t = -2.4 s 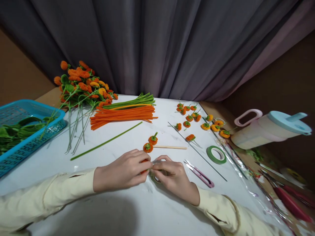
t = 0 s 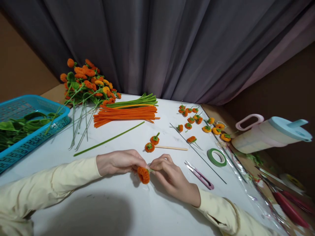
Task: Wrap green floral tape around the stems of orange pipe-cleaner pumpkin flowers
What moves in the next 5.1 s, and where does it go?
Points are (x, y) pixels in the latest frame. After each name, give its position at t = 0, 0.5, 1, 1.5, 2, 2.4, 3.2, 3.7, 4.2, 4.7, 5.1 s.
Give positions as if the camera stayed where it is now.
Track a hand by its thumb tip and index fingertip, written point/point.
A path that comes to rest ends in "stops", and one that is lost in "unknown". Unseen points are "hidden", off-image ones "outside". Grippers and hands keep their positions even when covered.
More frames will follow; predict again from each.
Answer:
orange pipe-cleaner pumpkin flower: (143, 174) (142, 181) (140, 181) (139, 184) (137, 187) (142, 171) (141, 178) (139, 179) (138, 191) (135, 189) (133, 188)
left hand: (150, 170)/(146, 174) (149, 176)/(147, 179) (148, 177)/(144, 179) (150, 169)/(151, 171) (146, 185)/(145, 185) (150, 176)/(150, 169) (150, 180)/(149, 177) (150, 179)/(145, 185) (148, 192)/(146, 188) (149, 174)/(147, 178) (149, 190)/(142, 190)
right hand: (156, 170)/(152, 173) (160, 177)/(150, 176) (157, 185)/(151, 182) (156, 171)/(152, 173) (156, 186)/(150, 182) (158, 174)/(150, 174) (157, 175)/(154, 181) (153, 177)/(151, 183) (162, 184)/(150, 183) (157, 175)/(150, 178) (154, 182)/(147, 183)

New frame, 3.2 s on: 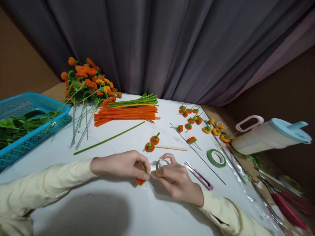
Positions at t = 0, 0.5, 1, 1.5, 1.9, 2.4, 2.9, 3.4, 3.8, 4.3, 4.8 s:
orange pipe-cleaner pumpkin flower: (141, 178) (140, 178) (138, 190) (135, 188) (134, 187) (135, 187) (135, 187) (137, 179) (137, 181) (137, 184) hidden
left hand: (150, 180)/(149, 176) (150, 178)/(146, 184) (149, 191)/(146, 187) (149, 174)/(147, 177) (149, 189)/(142, 189) (146, 174)/(143, 180) (146, 187)/(144, 180) (140, 170)/(146, 174) (143, 171)/(148, 173) (137, 173)/(149, 176) (141, 168)/(153, 172)
right hand: (158, 174)/(154, 180) (153, 177)/(151, 182) (162, 183)/(150, 183) (157, 175)/(151, 177) (154, 181)/(147, 183) (152, 178)/(147, 180) (155, 180)/(148, 181) (157, 176)/(147, 176) (154, 176)/(148, 176) (156, 176)/(148, 176) (156, 174)/(149, 176)

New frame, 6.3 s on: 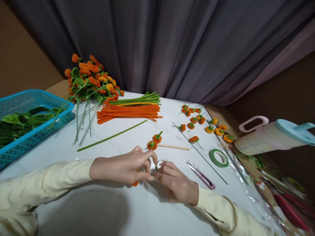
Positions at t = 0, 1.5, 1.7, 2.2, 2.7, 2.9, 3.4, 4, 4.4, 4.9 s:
orange pipe-cleaner pumpkin flower: (135, 183) hidden (132, 183) (132, 178) (133, 174) (135, 173) (137, 173) (140, 177) (140, 177) (139, 175)
pink thread snips: (202, 176) (202, 176) (202, 176) (202, 176) (202, 176) (198, 171) (208, 171) (164, 192) (157, 189) (156, 189)
left hand: (150, 177)/(153, 170) (145, 174)/(151, 173) (147, 176)/(151, 171) (148, 172)/(143, 181) (151, 169)/(146, 174) (155, 168)/(150, 172) (157, 166)/(152, 170) (155, 167)/(151, 173) (154, 168)/(152, 174) (151, 169)/(152, 176)
right hand: (160, 182)/(153, 184) (155, 187)/(154, 192) (153, 191)/(154, 195) (154, 185)/(154, 189) (168, 169)/(166, 168) (192, 173)/(194, 169) (210, 180)/(206, 175) (168, 184)/(149, 190) (160, 181)/(148, 200) (160, 181)/(147, 200)

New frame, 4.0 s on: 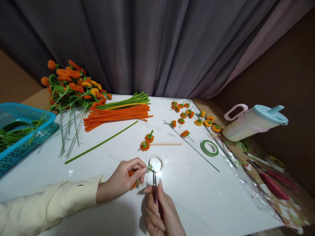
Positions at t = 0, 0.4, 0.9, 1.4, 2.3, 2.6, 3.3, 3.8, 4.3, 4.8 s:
pink thread snips: (155, 190) (149, 189) (149, 189) (150, 186) (151, 186) (151, 186) (152, 187) (152, 187) (158, 199) (187, 178)
left hand: (148, 168)/(145, 174) (147, 168)/(146, 174) (144, 170)/(146, 176) (144, 172)/(148, 178) (144, 175)/(148, 181) (144, 175)/(148, 181) (144, 175)/(148, 181) (145, 176)/(149, 181) (143, 170)/(145, 177) (143, 175)/(151, 179)
right hand: (161, 182)/(143, 191) (154, 180)/(144, 201) (154, 180)/(143, 201) (158, 176)/(149, 203) (157, 176)/(146, 192) (156, 177)/(147, 194) (157, 178)/(148, 194) (159, 177)/(147, 194) (162, 183)/(142, 200) (184, 179)/(185, 167)

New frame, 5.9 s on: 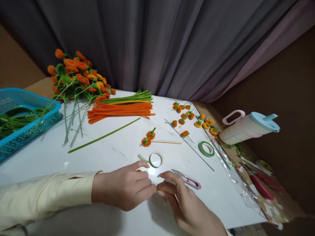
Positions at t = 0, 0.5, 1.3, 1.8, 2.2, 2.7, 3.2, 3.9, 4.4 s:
orange pipe-cleaner pumpkin flower: hidden hidden hidden hidden (131, 172) (137, 162) (132, 172) (133, 159) (135, 157)
left hand: (150, 189)/(148, 192) (151, 185)/(148, 190) (141, 180)/(144, 193) (140, 174)/(140, 187) (152, 165)/(144, 173) (145, 164)/(151, 158) (148, 167)/(147, 157) (147, 160)/(150, 148) (148, 162)/(151, 154)
right hand: (165, 192)/(156, 178) (168, 192)/(156, 181) (169, 188)/(155, 192) (156, 180)/(151, 181) (152, 174)/(146, 175) (156, 164)/(159, 154) (153, 174)/(150, 176) (159, 169)/(156, 167) (156, 172)/(150, 175)

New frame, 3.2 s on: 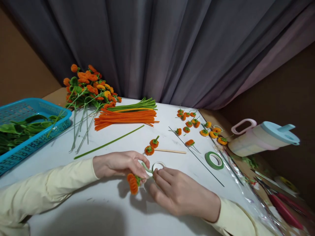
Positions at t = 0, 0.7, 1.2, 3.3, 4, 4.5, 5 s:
orange pipe-cleaner pumpkin flower: (133, 183) (135, 169) (136, 167) hidden hidden hidden hidden
left hand: (149, 179)/(149, 168) (149, 171)/(152, 159) (149, 173)/(153, 164) (210, 127)/(206, 124) (186, 125)/(193, 122) (151, 155)/(156, 145) (146, 149)/(150, 146)
right hand: (155, 187)/(151, 190) (161, 182)/(158, 180) (158, 185)/(152, 188) unknown

